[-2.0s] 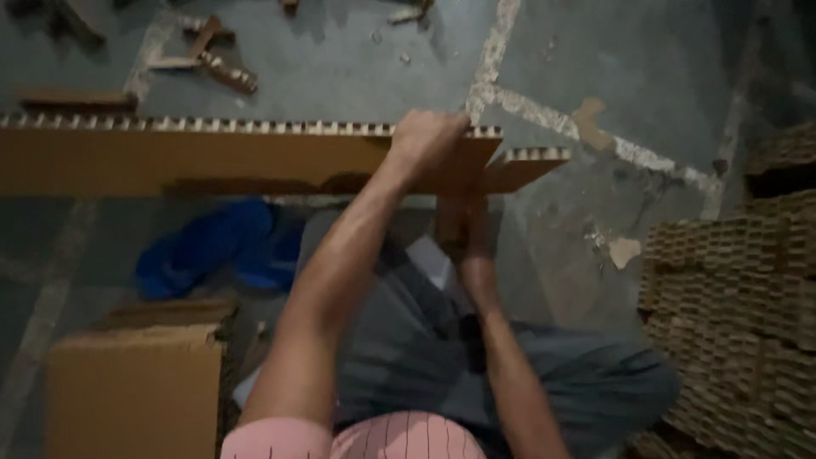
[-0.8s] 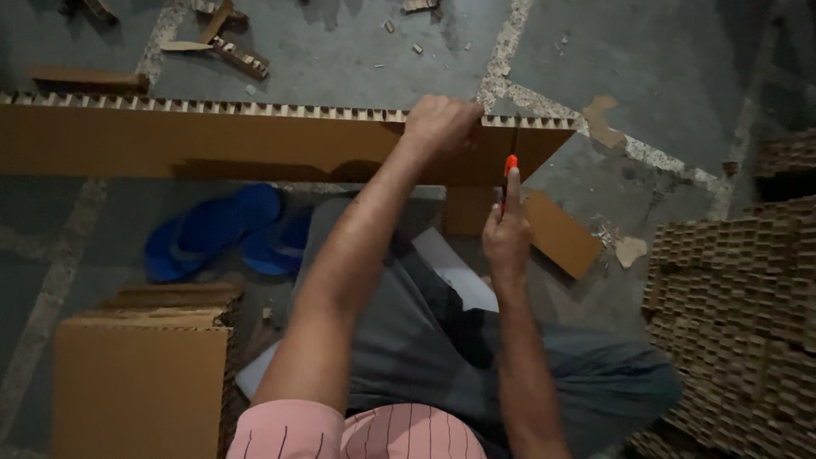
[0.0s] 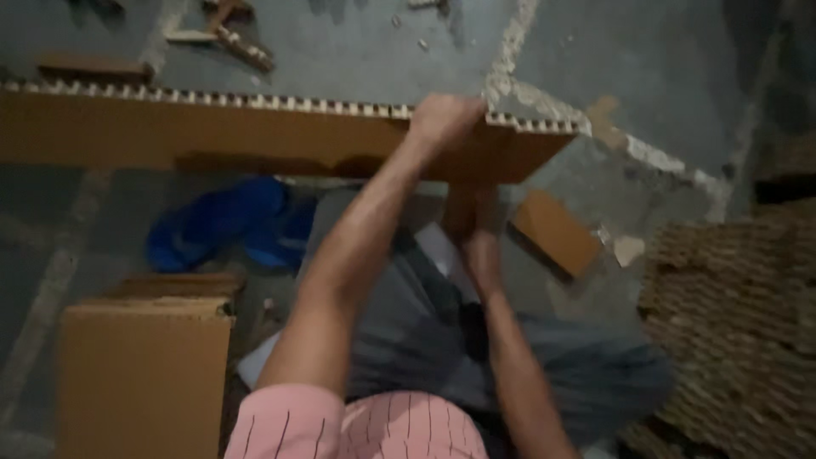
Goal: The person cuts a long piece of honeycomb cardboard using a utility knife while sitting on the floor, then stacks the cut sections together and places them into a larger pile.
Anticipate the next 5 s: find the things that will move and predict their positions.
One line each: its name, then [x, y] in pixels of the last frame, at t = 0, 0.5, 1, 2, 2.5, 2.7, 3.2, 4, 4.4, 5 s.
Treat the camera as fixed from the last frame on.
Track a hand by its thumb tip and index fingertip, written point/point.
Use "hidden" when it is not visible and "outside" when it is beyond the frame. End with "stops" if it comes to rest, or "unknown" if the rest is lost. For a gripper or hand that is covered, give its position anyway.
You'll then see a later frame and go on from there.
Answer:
long honeycomb cardboard strip: [287, 136] [271, 155] [248, 147] [274, 139] [241, 141] [239, 145] [263, 144] [276, 135] [216, 142] [271, 141]
orange utility knife: [486, 212] [475, 224] [499, 212] [494, 171] [476, 208] [561, 220] [492, 179] [461, 192] [477, 212] [494, 176]
left hand: [471, 130]/[473, 122] [469, 137]/[472, 131] [423, 142]/[421, 128] [459, 133]/[466, 108] [456, 122]/[461, 109] [405, 131]/[405, 121] [452, 137]/[449, 114] [444, 125]/[446, 108] [430, 122]/[430, 113] [452, 140]/[453, 116]
right hand: [469, 246]/[479, 210] [456, 232]/[486, 197] [488, 220]/[508, 196] [478, 192]/[502, 157] [481, 228]/[485, 199] [541, 231]/[573, 204] [480, 201]/[503, 163] [445, 205]/[461, 169] [478, 223]/[488, 193] [482, 199]/[504, 159]

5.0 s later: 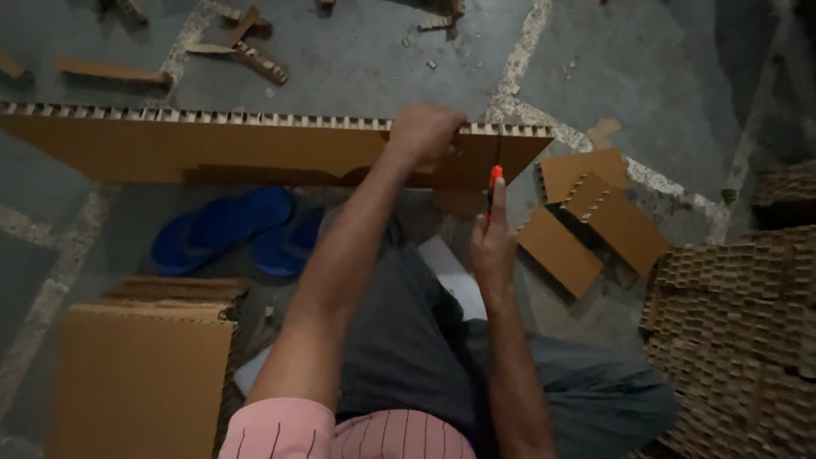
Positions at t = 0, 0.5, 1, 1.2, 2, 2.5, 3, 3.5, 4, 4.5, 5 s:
long honeycomb cardboard strip: [281, 149] [284, 146] [270, 148] [246, 159] [312, 146] [307, 150] [284, 155] [342, 147] [337, 148] [333, 148] [308, 144]
orange utility knife: [495, 191] [487, 175] [456, 227] [513, 226] [492, 185] [487, 179] [476, 228] [505, 201] [481, 184] [478, 165] [452, 225]
left hand: [455, 155]/[457, 132] [451, 145]/[454, 125] [441, 146]/[449, 128] [424, 143]/[426, 127] [450, 150]/[448, 127] [442, 149]/[451, 122] [439, 139]/[445, 125] [455, 142]/[456, 131] [452, 144]/[452, 126] [446, 139]/[451, 121] [445, 142]/[450, 130]
right hand: [482, 213]/[505, 175] [476, 202]/[497, 161] [453, 246]/[460, 220] [499, 236]/[523, 206] [481, 212]/[503, 175] [477, 209]/[495, 166] [468, 248]/[478, 211] [490, 219]/[519, 183] [471, 209]/[491, 171] [468, 190]/[489, 149] [451, 231]/[455, 213]

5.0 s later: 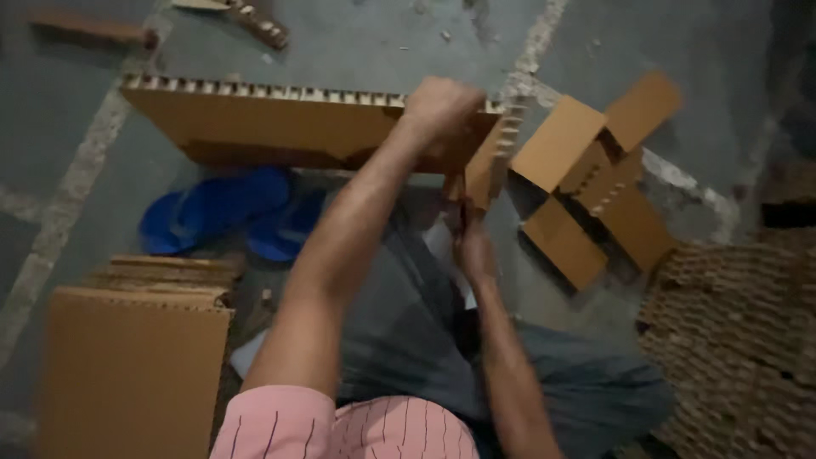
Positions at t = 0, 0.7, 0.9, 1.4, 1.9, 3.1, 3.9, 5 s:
long honeycomb cardboard strip: [316, 128] [339, 125] [330, 128] [352, 118] [356, 143] [408, 132] [380, 126] [449, 131]
orange utility knife: [463, 214] [548, 226] [569, 219] [544, 184] [567, 210] [524, 172] [482, 205] [524, 169]
left hand: [460, 129]/[466, 116] [422, 121]/[419, 108] [409, 123]/[413, 103] [422, 110]/[420, 96] [443, 133]/[450, 116] [498, 113]/[496, 113] [495, 136]/[493, 118] [480, 113]/[485, 106]
right hand: [462, 221]/[466, 202] [538, 228]/[559, 200] [562, 221]/[588, 192] [525, 187]/[544, 151] [553, 208]/[576, 179] [509, 196]/[534, 159] [478, 236]/[492, 204] [509, 194]/[536, 154]

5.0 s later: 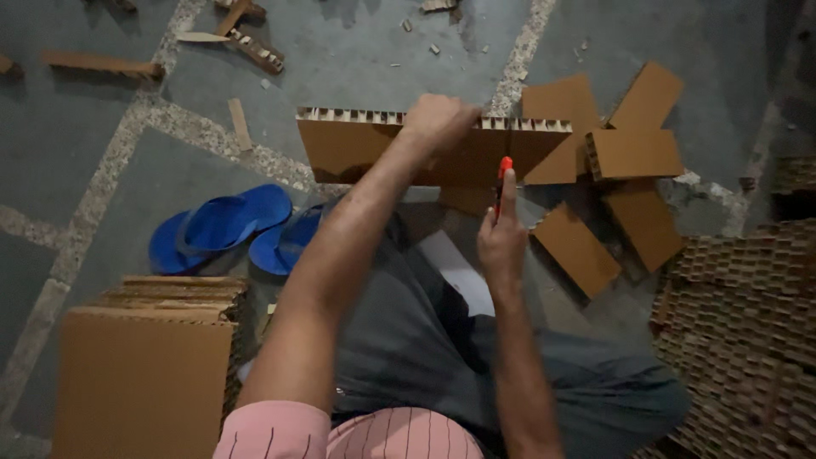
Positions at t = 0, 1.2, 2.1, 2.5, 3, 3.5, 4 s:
long honeycomb cardboard strip: [430, 148] [405, 155] [376, 145] [351, 144] [362, 163] [359, 167] [379, 134]
orange utility knife: [504, 182] hidden hidden [481, 201] [494, 171] [527, 179] [487, 172]
small honeycomb cardboard block: hidden hidden [494, 173] [421, 169] [455, 184] [465, 200] [658, 210]
left hand: [459, 129]/[464, 121] [462, 134]/[470, 123] [441, 122]/[444, 112] [414, 129]/[413, 113] [432, 169]/[422, 148] [407, 164]/[404, 146] [364, 130]/[368, 115]
right hand: [491, 208]/[514, 167] [471, 237]/[480, 214] [461, 250]/[464, 214] [478, 205]/[491, 168] [472, 176]/[480, 175] [510, 182]/[507, 181] [465, 185]/[484, 181]

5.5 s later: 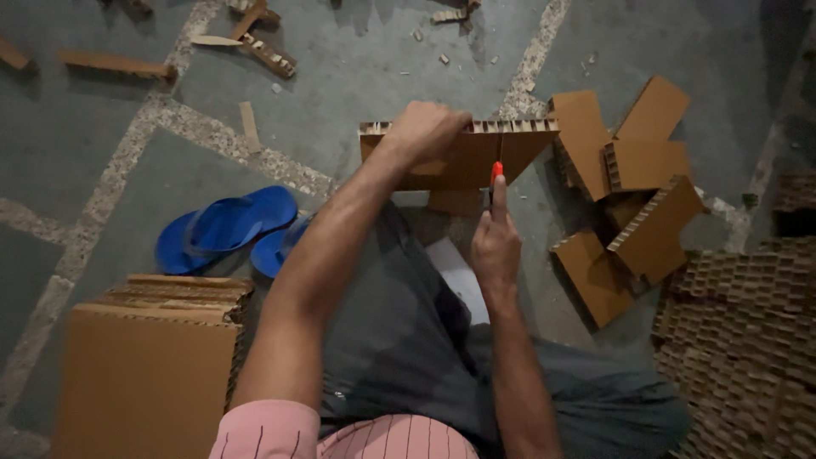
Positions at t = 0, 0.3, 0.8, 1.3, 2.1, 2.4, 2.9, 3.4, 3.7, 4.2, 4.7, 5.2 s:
long honeycomb cardboard strip: [453, 156] [453, 157] [458, 150] [417, 162] [424, 204] [435, 197] [466, 175] [479, 145] [475, 147] [474, 144] [474, 142] [419, 151]
orange utility knife: [496, 185] [495, 176] [496, 172] [495, 221] [502, 207] [512, 204] [544, 181] [496, 183] [490, 178] [489, 167] [456, 221] [469, 235]
left hand: [451, 140]/[456, 127] [453, 133]/[456, 127] [441, 143]/[463, 119] [443, 149]/[451, 127] [453, 354]/[477, 329] [413, 402]/[452, 353] [439, 162]/[445, 149] [459, 134]/[462, 123] [461, 127]/[464, 120] [461, 122]/[464, 114] [465, 118]/[469, 109] [408, 134]/[408, 99]
right hand: [486, 214]/[504, 176] [486, 207]/[505, 166] [473, 202]/[501, 163] [478, 225]/[498, 196] [475, 217]/[512, 187] [490, 214]/[511, 193] [523, 197]/[556, 169] [485, 213]/[507, 175] [479, 206]/[497, 164] [477, 195]/[496, 152] [447, 225]/[453, 228] [468, 257]/[480, 227]

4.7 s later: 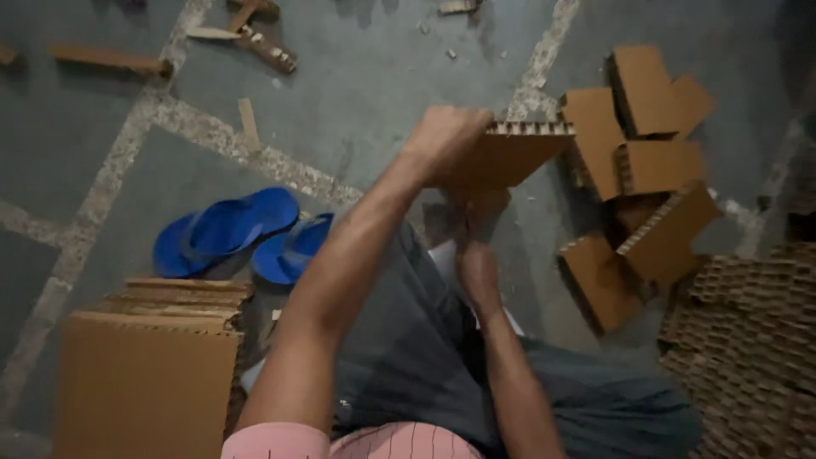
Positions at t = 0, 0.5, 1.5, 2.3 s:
long honeycomb cardboard strip: [491, 154] [432, 165] [491, 145] [469, 153]
orange utility knife: [467, 227] [482, 243] [445, 293] [445, 293]
small honeycomb cardboard block: hidden [549, 157] [512, 137] [465, 138]
left hand: [481, 130]/[486, 120] [421, 147]/[420, 110] [494, 154]/[472, 129] [468, 150]/[446, 138]
right hand: [459, 234]/[465, 235] [481, 268]/[494, 237] [509, 186]/[528, 162] [526, 79]/[568, 29]

